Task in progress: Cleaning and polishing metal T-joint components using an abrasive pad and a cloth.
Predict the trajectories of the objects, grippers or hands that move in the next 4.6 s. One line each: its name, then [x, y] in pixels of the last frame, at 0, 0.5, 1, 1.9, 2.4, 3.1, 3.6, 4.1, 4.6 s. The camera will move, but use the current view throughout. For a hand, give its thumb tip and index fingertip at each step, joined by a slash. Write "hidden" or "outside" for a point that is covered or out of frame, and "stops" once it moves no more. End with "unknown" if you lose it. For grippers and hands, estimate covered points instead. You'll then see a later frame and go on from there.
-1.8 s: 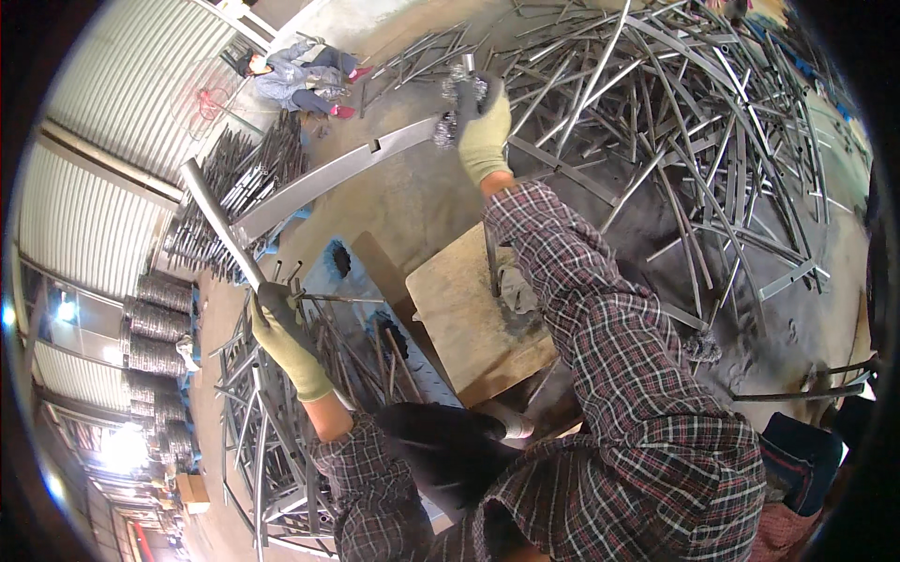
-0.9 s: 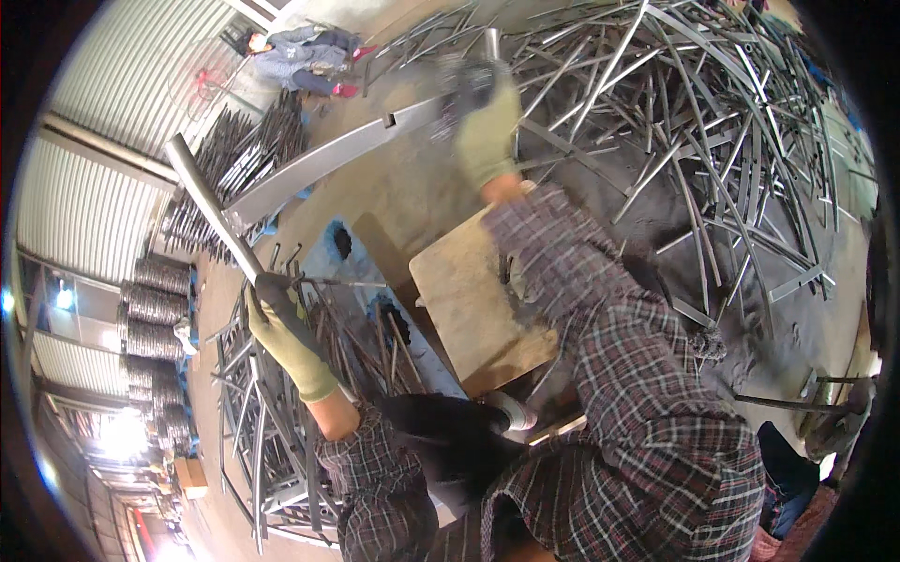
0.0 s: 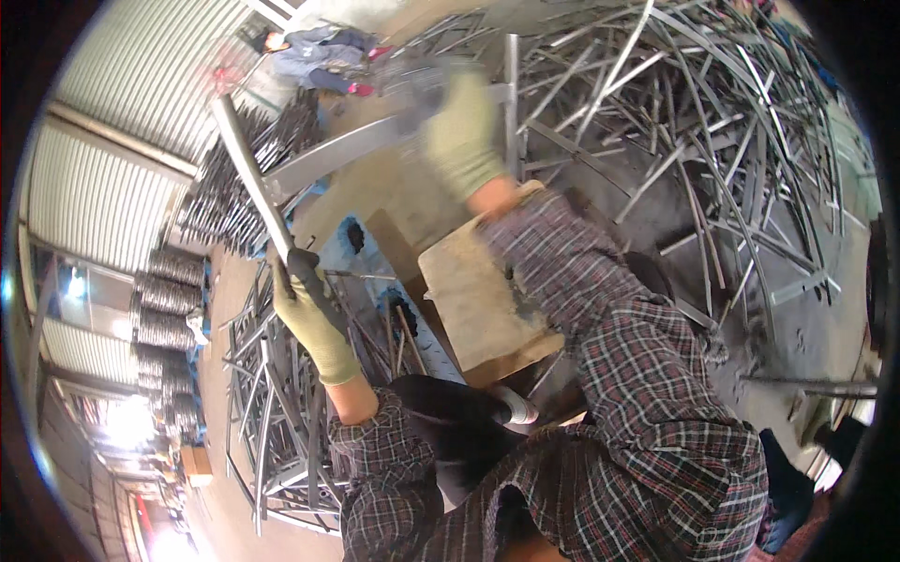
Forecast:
H-shaped metal tube frame with notched crossbar: [377, 136] [402, 131] [403, 130] [447, 123] [394, 177] [399, 139] [378, 132] [338, 156] [316, 200]
steel wool scouring pad: [419, 101] [361, 141] [367, 162] [317, 170] [454, 124] [288, 215] [295, 220] [556, 255] [465, 299]
left hand: [291, 253]/[311, 261] [277, 271]/[295, 276] [277, 274]/[293, 282] [307, 271]/[310, 266] [310, 314]/[313, 304] [299, 295]/[287, 279] [291, 271]/[302, 274] [280, 265]/[299, 271] [258, 309]/[281, 309]
right hand: [422, 99]/[424, 79] [372, 148]/[379, 110] [368, 151]/[374, 128] [329, 119]/[327, 100] [430, 103]/[430, 84] [284, 212]/[279, 182] [285, 231]/[283, 201] [569, 227]/[562, 225] [530, 273]/[535, 247]

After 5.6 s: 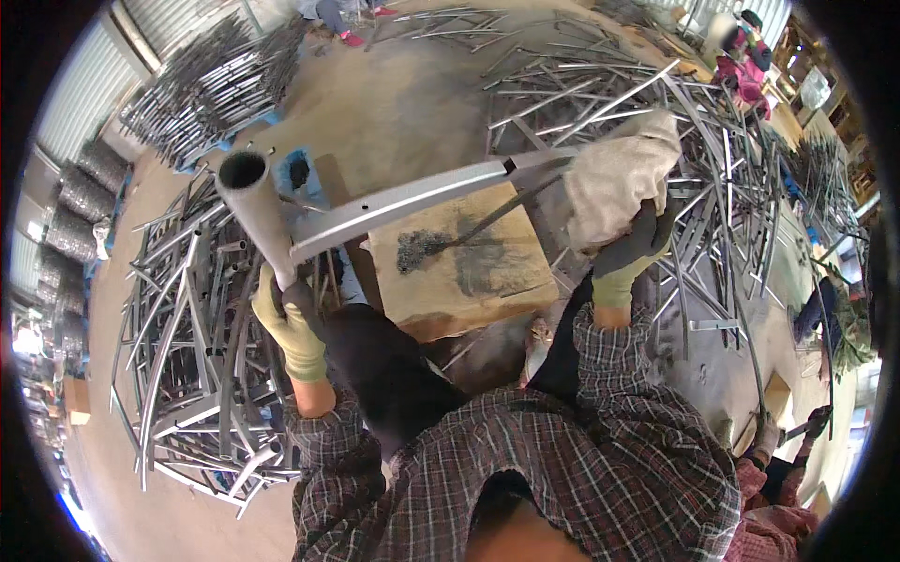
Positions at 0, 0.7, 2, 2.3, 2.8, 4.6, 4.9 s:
H-shaped metal tube frame with notched crossbar: [447, 187] [357, 144] [450, 96] [397, 90] [458, 117] [371, 129] [340, 124]
beige cloth rag: [619, 183] [418, 103] [567, 94] [578, 128] [591, 114] outside [467, 141]
left hand: [288, 290]/[278, 255] [286, 232]/[280, 218] [335, 176]/[325, 179] [267, 186]/[275, 193] [309, 205]/[307, 189] [401, 114]/[380, 104] [350, 96]/[344, 89]
right hand: [639, 195]/[648, 183] [434, 126]/[474, 80] [497, 114]/[510, 87] [566, 132]/[562, 126] [588, 85]/[611, 66] outside [473, 106]/[451, 90]

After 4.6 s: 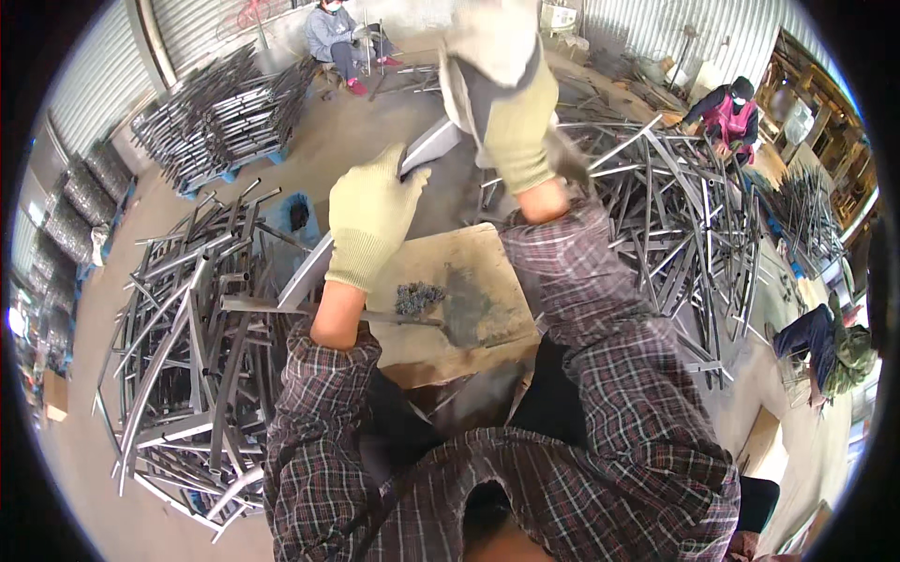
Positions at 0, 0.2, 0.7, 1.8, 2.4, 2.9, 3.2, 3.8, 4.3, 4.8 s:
H-shaped metal tube frame with notched crossbar: [382, 190] [355, 182] [400, 162] [318, 172] [312, 173] [322, 195] [268, 223] [184, 213] [219, 262] [205, 332]
beige cloth rag: [492, 56] [469, 206] [379, 246] [455, 166] [479, 120] [465, 120] [525, 196] [605, 184] [614, 162] [580, 226]
left hand: [410, 179]/[392, 168] [367, 158]/[360, 150] [398, 137]/[399, 124] [321, 188]/[315, 173] [323, 186]/[313, 168] [338, 194]/[327, 167] [271, 232]/[260, 212] [194, 283]/[190, 260] [241, 270]/[236, 264] [215, 326]/[225, 312]
right hand: [481, 48]/[475, 32] [472, 175]/[454, 159] [339, 261]/[335, 243] [424, 194]/[429, 168] [464, 143]/[472, 113] [483, 143]/[498, 115] [513, 201]/[528, 176] [605, 175]/[604, 166] [654, 117]/[648, 102] [638, 92]/[639, 80]

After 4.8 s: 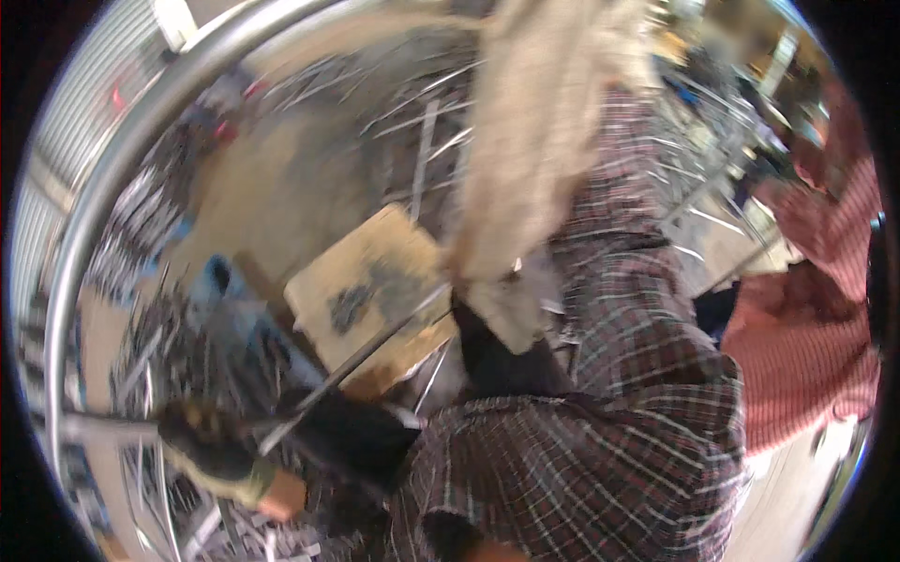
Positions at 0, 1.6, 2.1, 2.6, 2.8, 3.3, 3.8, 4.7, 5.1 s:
H-shaped metal tube frame with notched crossbar: [157, 430] [157, 494] [147, 532] [93, 375] [102, 387] [190, 471] [171, 499] outside [149, 505]
beige cloth rag: [534, 140] [418, 18] [469, 167] [372, 301] [326, 366] [340, 319] [364, 394] [452, 222] [448, 218]
left hand: [165, 417]/[169, 396] [217, 486]/[193, 482] [154, 531]/[141, 503] [90, 409]/[109, 359] [114, 394]/[119, 347] [275, 418]/[284, 428] [257, 467]/[295, 489] [236, 561]/outside [230, 517]/[263, 536]
right hand: outside outside [490, 171]/[461, 183] [361, 302]/[349, 310] [312, 364]/[299, 347] [334, 313]/[313, 305] [396, 321]/[330, 307] [454, 175]/[449, 167] [466, 176]/[505, 145]

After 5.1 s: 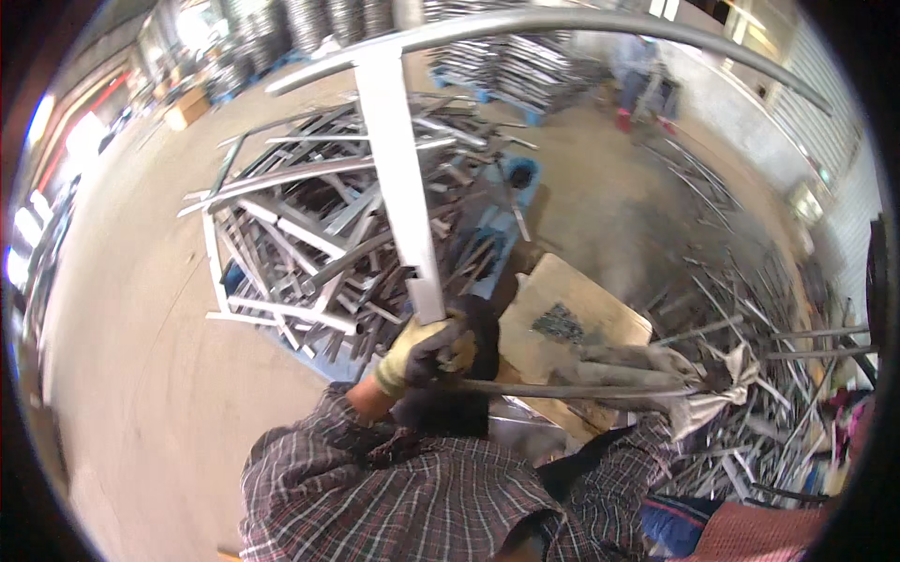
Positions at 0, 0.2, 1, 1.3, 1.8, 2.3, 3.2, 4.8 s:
H-shaped metal tube frame with notched crossbar: [411, 232] [448, 236] [257, 213] [227, 226] [255, 225] [235, 224] outside [351, 53]
beige cloth rag: [682, 382] [668, 371] [438, 419] [501, 377] [501, 379] [530, 298] [561, 163] [474, 211]
left hand: [454, 319]/[441, 348] [488, 306]/[484, 339] [323, 234]/[356, 267] [239, 206]/[248, 235] [262, 210]/[263, 229] [243, 209]/[250, 229] outside [228, 181]/[231, 196]
right hand: [709, 379]/[735, 392] [696, 346]/[704, 328] [452, 423]/[447, 399] [499, 388]/[500, 363] [501, 382]/[496, 367] [510, 323]/[505, 299] [540, 222]/[582, 183] [478, 165]/[466, 144]

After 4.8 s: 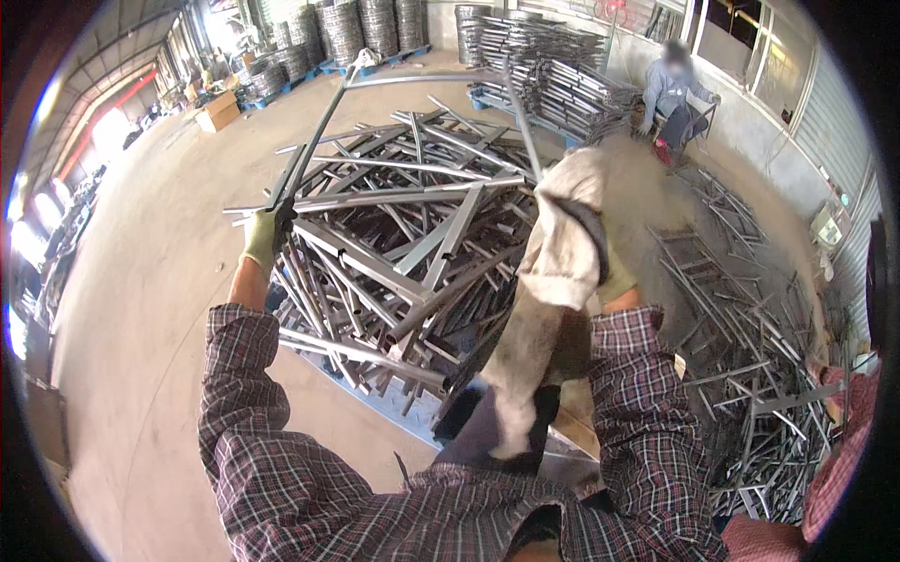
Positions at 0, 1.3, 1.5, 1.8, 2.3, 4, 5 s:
H-shaped metal tube frame with notched crossbar: [426, 77] [423, 197] [432, 199] [426, 195] [420, 195] [451, 206] hidden
beige cloth rag: [560, 267] [565, 331] [575, 343] [570, 360] [577, 363] [570, 369] [633, 393]
left hand: [287, 199]/[290, 215] [345, 193]/[334, 197] [367, 195]/[352, 201] [366, 200]/[348, 201] [353, 192]/[345, 196] [392, 190]/[401, 197] [591, 388]/[631, 357]
right hand: [569, 222]/[555, 197] [589, 306]/[583, 292] [612, 336]/[607, 322] [602, 367]/[607, 345] [604, 382]/[613, 356] [605, 374]/[599, 361] [663, 389]/[662, 371]

